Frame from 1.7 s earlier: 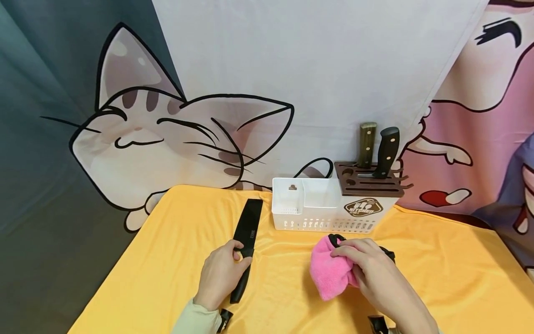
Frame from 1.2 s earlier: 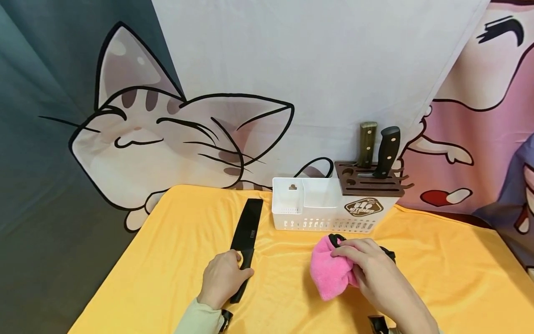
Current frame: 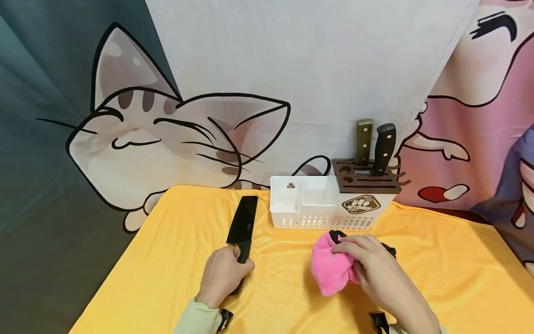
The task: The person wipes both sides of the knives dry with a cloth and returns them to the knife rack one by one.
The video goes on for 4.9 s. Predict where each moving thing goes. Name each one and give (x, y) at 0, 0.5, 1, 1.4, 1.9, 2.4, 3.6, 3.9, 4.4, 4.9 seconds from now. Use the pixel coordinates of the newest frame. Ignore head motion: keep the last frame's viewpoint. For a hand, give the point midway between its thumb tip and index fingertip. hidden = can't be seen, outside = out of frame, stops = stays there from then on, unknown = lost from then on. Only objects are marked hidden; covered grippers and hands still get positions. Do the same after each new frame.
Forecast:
black cleaver knife: (242, 232) (242, 224) (247, 217) (255, 218) (271, 222) (285, 233) (324, 235) (325, 235) (329, 233) (297, 264)
pink cloth with black trim: (335, 263) (336, 260) (338, 256) (339, 249) (340, 242) (333, 247) (302, 265) (302, 263) (306, 260) (320, 248)
left hand: (239, 265) (240, 262) (242, 260) (248, 262) (255, 268) (257, 272) (275, 284) (277, 283) (279, 285) (283, 282)
right hand: (343, 259) (346, 255) (347, 251) (350, 246) (354, 240) (345, 243) (309, 260) (309, 258) (315, 253) (333, 243)

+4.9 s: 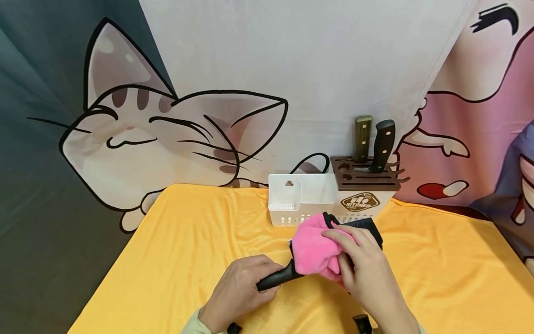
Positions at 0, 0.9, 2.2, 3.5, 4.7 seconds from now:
black cleaver knife: (295, 263) (312, 246) (302, 236) (308, 253) (312, 244)
pink cloth with black trim: (319, 247) (355, 234) (320, 260) (313, 251) (366, 233)
left hand: (281, 281) (277, 276) (274, 272) (283, 280) (273, 276)
right hand: (332, 242) (371, 230) (329, 257) (323, 245) (385, 228)

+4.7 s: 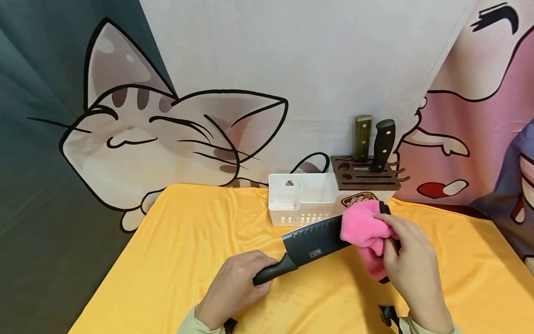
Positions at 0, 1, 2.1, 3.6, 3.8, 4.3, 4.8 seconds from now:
black cleaver knife: (312, 243) (307, 243) (324, 223) (301, 252) (307, 251) (310, 250) (307, 245)
pink cloth with black trim: (366, 233) (382, 220) (307, 259) (328, 240) (339, 235) (357, 227) (364, 225)
left hand: (274, 275) (271, 270) (271, 258) (277, 264) (277, 264) (276, 263) (272, 260)
right hand: (385, 228) (409, 220) (317, 255) (339, 234) (351, 230) (376, 224) (383, 223)

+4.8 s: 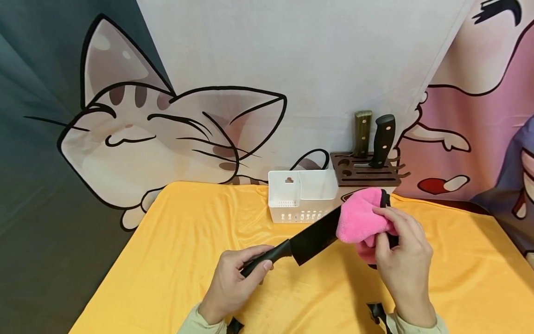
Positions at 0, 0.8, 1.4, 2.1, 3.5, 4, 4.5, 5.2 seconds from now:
black cleaver knife: (306, 242) (300, 230) (300, 226) (330, 222) (313, 248) (306, 237) (303, 233) (301, 230)
pink cloth with black trim: (364, 222) (333, 237) (313, 258) (311, 254) (367, 220) (366, 220) (349, 231) (325, 256)
right hand: (383, 220) (346, 236) (320, 255) (318, 247) (386, 218) (385, 220) (365, 231) (335, 253)

